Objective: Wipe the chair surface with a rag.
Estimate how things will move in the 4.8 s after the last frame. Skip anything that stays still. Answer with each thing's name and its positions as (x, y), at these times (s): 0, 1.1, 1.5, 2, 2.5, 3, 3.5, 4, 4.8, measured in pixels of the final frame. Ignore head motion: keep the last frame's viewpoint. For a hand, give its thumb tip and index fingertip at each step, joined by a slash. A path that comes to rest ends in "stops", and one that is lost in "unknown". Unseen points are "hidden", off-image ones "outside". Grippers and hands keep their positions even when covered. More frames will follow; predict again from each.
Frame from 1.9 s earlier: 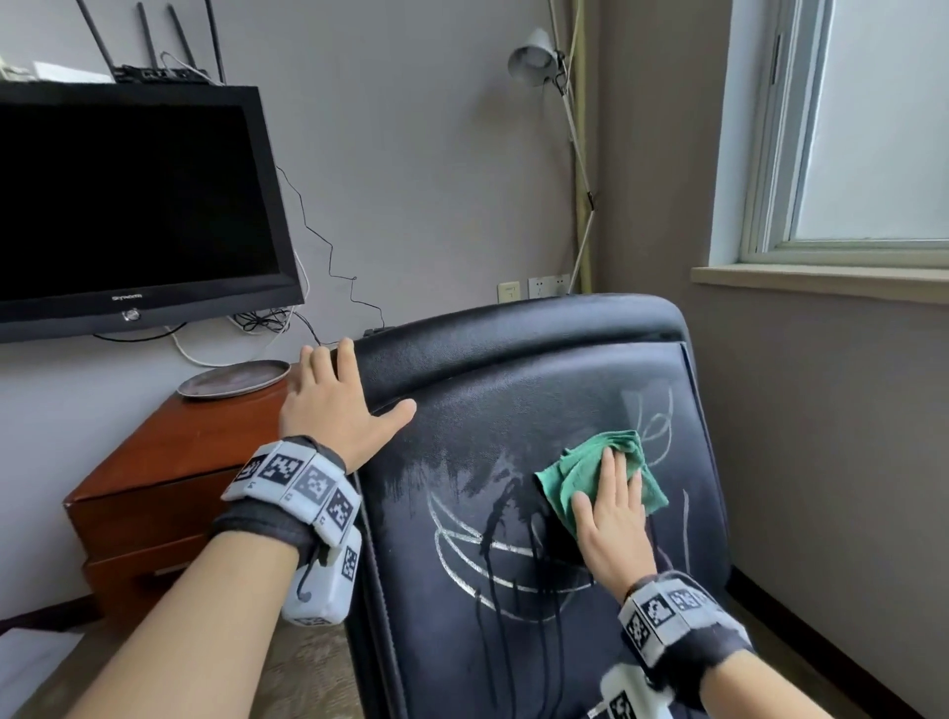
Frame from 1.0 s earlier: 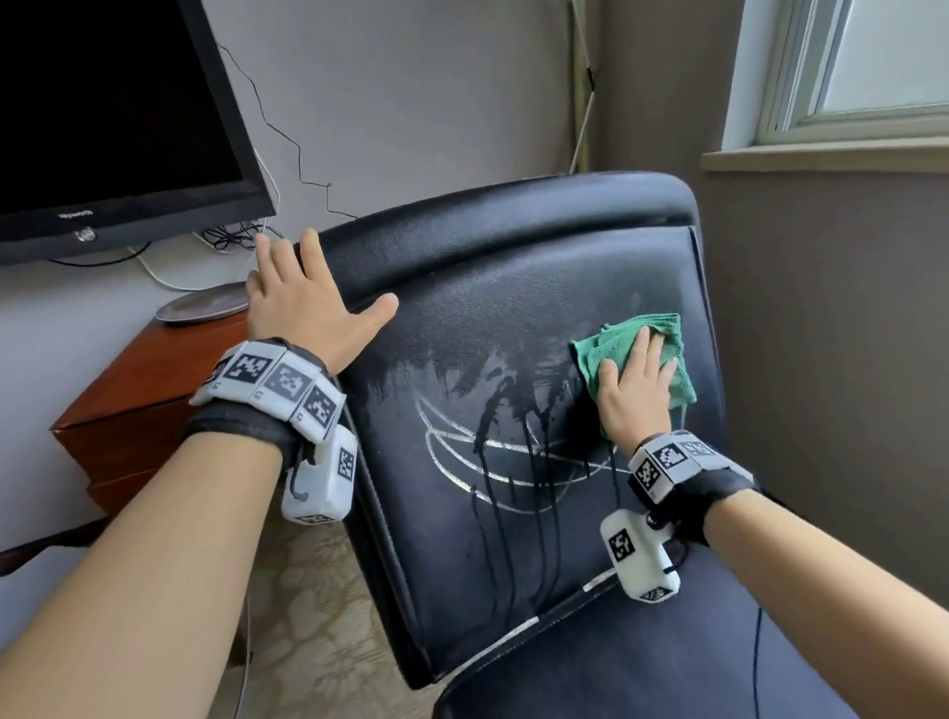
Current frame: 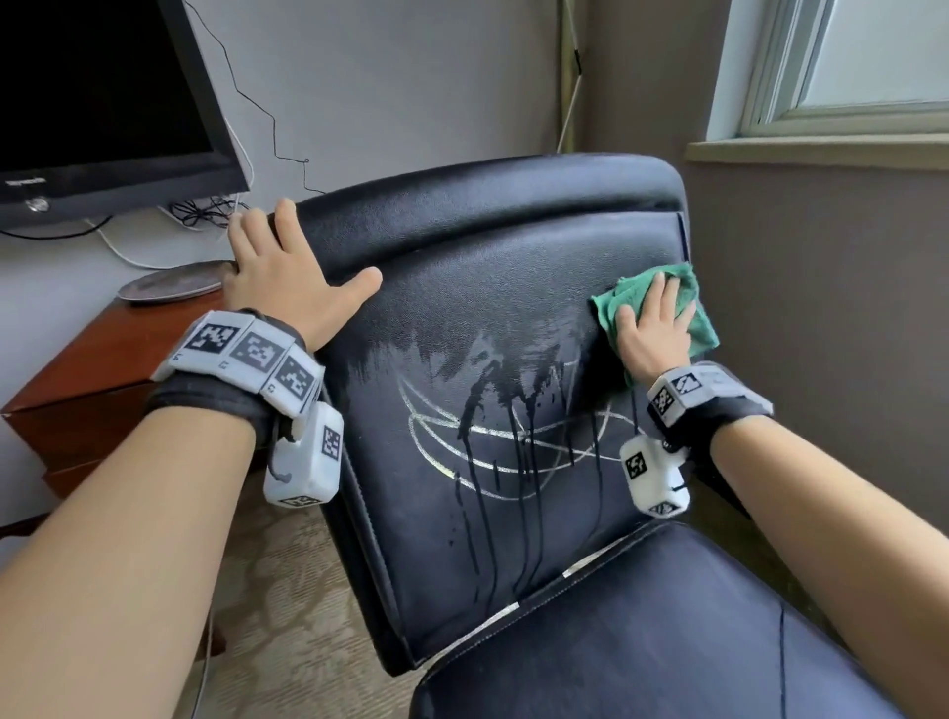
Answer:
green cleaning rag: (654, 311) (589, 288) (609, 390) (580, 304) (568, 397) (526, 333) (523, 447) (478, 343) (438, 426)
left hand: (369, 266)/(276, 200) (366, 271)/(271, 204) (365, 269)/(273, 205) (366, 270)/(271, 203) (360, 270)/(269, 202) (365, 278)/(269, 203) (355, 282)/(262, 205) (349, 285)/(256, 205) (321, 302)/(224, 214)
right hand: (621, 304)/(656, 277) (561, 293)/(576, 246) (584, 399)/(611, 368) (554, 312)/(574, 271) (540, 422)/(556, 373) (494, 344)/(515, 292) (500, 462)/(524, 408) (453, 356)/(475, 297) (416, 408)/(450, 361)

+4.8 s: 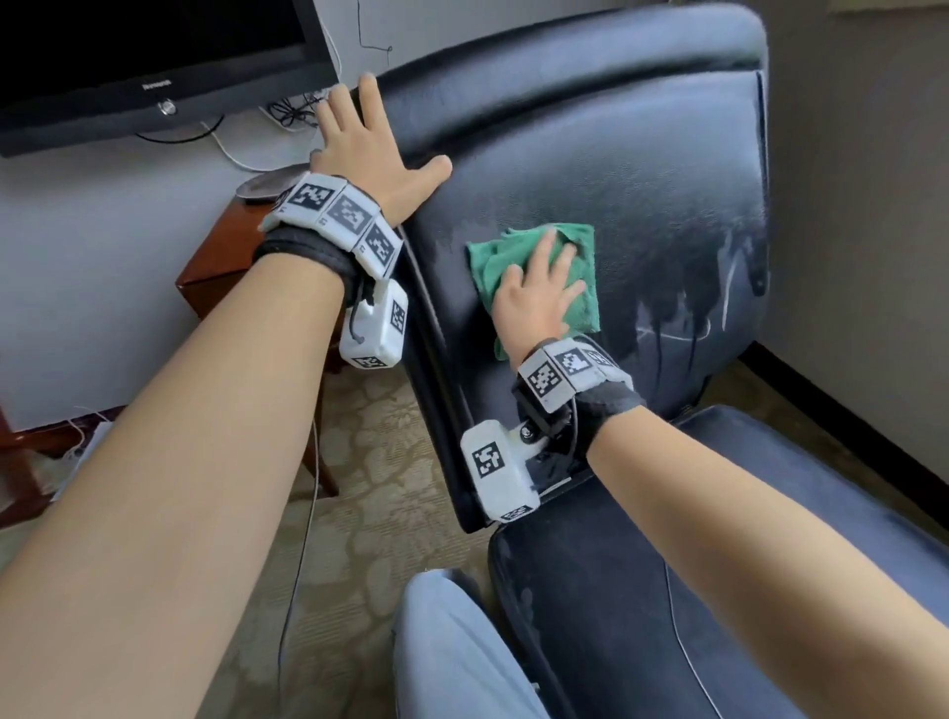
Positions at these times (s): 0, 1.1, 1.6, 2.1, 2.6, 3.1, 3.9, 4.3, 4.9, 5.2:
green cleaning rag: (535, 282) (482, 313) (492, 244) (559, 367) (484, 263) (607, 308) (530, 384) (522, 371) (511, 279) (503, 253)
left hand: (440, 161)/(360, 78) (435, 182)/(356, 79) (429, 178)/(356, 79) (434, 176)/(357, 79) (430, 170)/(356, 77) (433, 168)/(356, 81) (426, 171)/(349, 81) (432, 175)/(352, 78) (415, 188)/(351, 80) (421, 192)/(352, 81)
right hand: (517, 263)/(548, 224) (451, 318)/(492, 271) (458, 250)/(502, 208) (535, 356)/(577, 334) (440, 254)/(480, 207) (585, 284)/(630, 274) (512, 369)/(554, 366) (502, 348)/(546, 357) (467, 252)/(528, 237) (448, 237)/(512, 208)

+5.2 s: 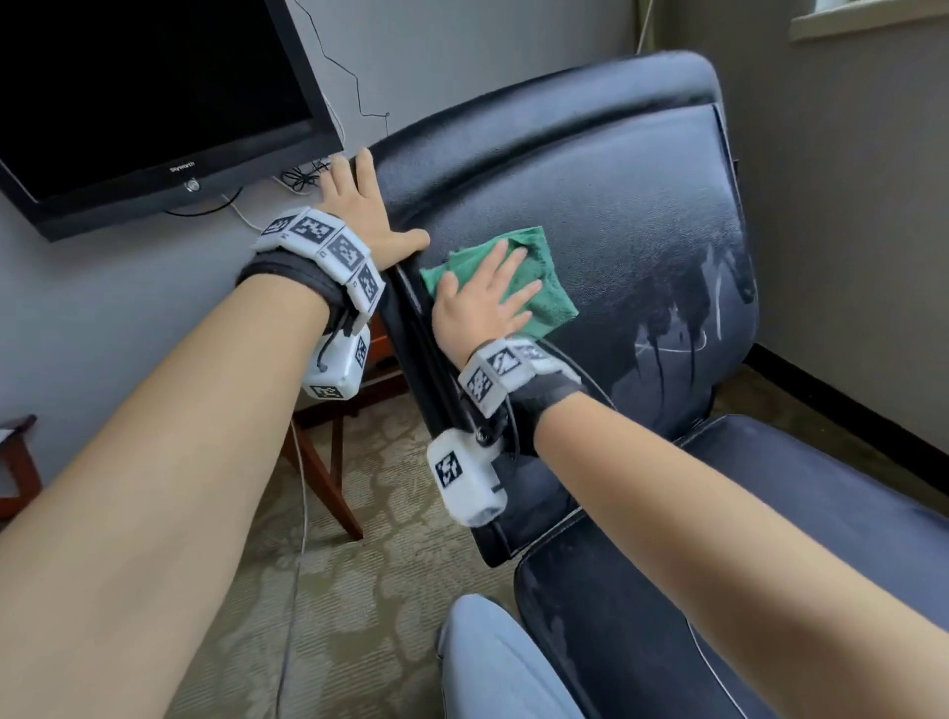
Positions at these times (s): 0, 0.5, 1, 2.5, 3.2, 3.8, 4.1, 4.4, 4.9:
green cleaning rag: (500, 285) (504, 278) (657, 371) (736, 268) (740, 262) (753, 288) (726, 341) (664, 367) (720, 341)
left hand: (421, 237)/(355, 150) (421, 219)/(357, 147) (431, 219)/(361, 150) (431, 192)/(376, 143) stops
right hand: (448, 275)/(504, 243) (461, 271)/(505, 232) (645, 346)/(683, 357) (700, 274)/(734, 238) (706, 252)/(747, 221) (719, 279)/(771, 271) (709, 322)/(749, 339) (657, 347)/(691, 361) (696, 307)/(742, 318)

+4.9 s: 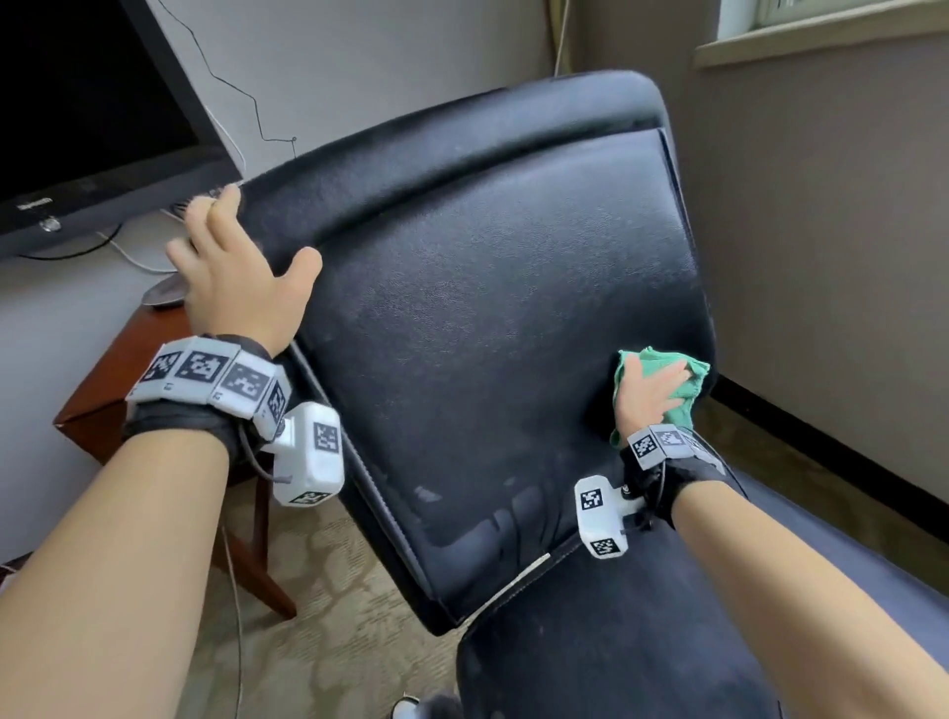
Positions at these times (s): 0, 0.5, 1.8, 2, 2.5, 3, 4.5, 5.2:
green cleaning rag: (660, 390) (682, 324) (564, 470) (565, 472) (565, 468) (478, 408) (438, 420) (493, 545)
left hand: (301, 250)/(223, 193) (302, 251)/(224, 194) (295, 260)/(208, 197) (306, 316)/(196, 277) (347, 362)/(228, 326) (343, 356)/(230, 323) (337, 364)/(232, 319) (343, 358)/(236, 325)
right hand: (631, 355)/(680, 363) (666, 314)/(699, 287) (543, 463)/(583, 428) (546, 463)/(585, 431) (547, 456)/(584, 428) (449, 421)/(450, 364) (384, 431)/(431, 374) (475, 531)/(519, 520)

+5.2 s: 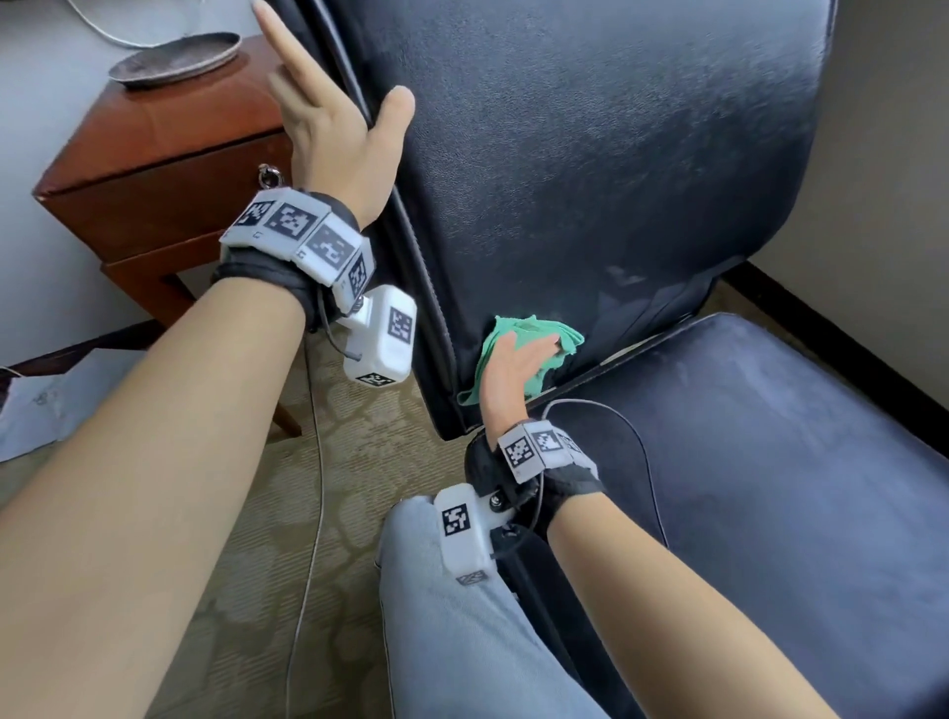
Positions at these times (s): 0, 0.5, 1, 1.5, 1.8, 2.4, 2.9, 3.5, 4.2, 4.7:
green cleaning rag: (520, 356) (510, 363) (494, 372) (526, 357) (456, 394) (568, 306) (471, 364) (671, 234) (604, 314) (658, 287)
left hand: (392, 94)/(257, 26) (391, 92)/(261, 29) (395, 89)/(269, 36) (395, 95)/(270, 38) (394, 94)/(276, 42) (398, 95)/(298, 47) (399, 100)/(276, 42) (394, 98)/(271, 40) (442, 161)/(306, 132) (464, 166)/(368, 84)
right hand: (506, 339)/(548, 338) (492, 343)/(539, 345) (471, 358)/(524, 360) (537, 321)/(532, 339) (436, 361)/(487, 371) (565, 283)/(603, 279) (437, 364)/(491, 332) (655, 205)/(698, 201) (590, 307)/(633, 291) (647, 275)/(689, 265)

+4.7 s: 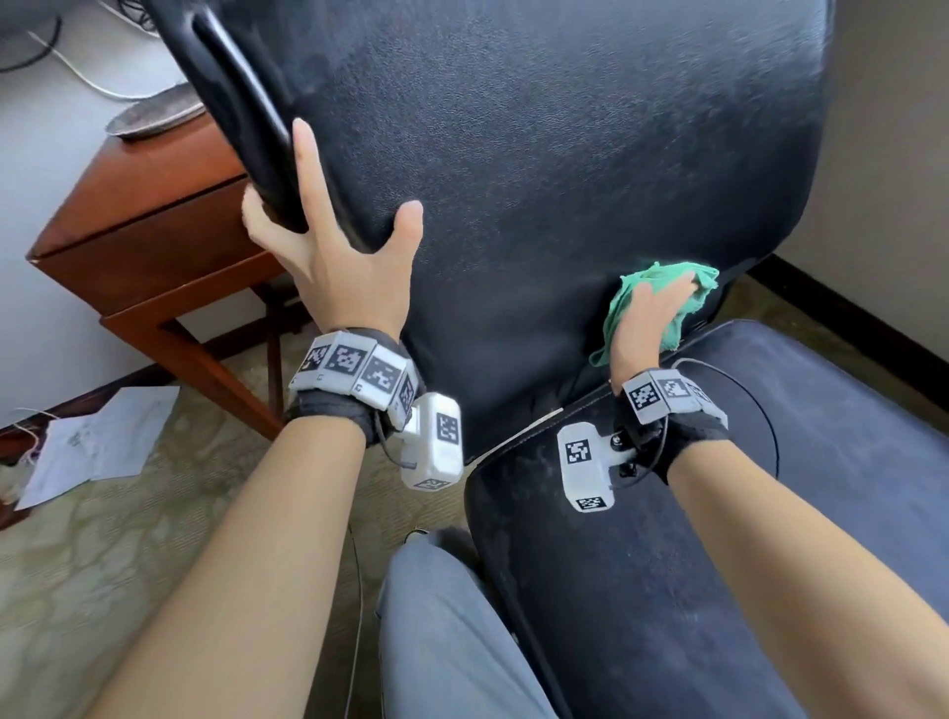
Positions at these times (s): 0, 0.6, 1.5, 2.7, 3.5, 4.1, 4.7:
green cleaning rag: (655, 304) (637, 301) (531, 368) (538, 392) (656, 361) (616, 446) (501, 463)
left hand: (411, 205)/(298, 130) (414, 192)/(299, 147) (415, 186)/(310, 140) stops
right hand: (641, 293)/(688, 277) (615, 299)/(664, 272) (495, 394)/(542, 343) (520, 441)/(557, 371) (685, 328)/(689, 339) (576, 465)/(575, 434) (458, 479)/(466, 466)

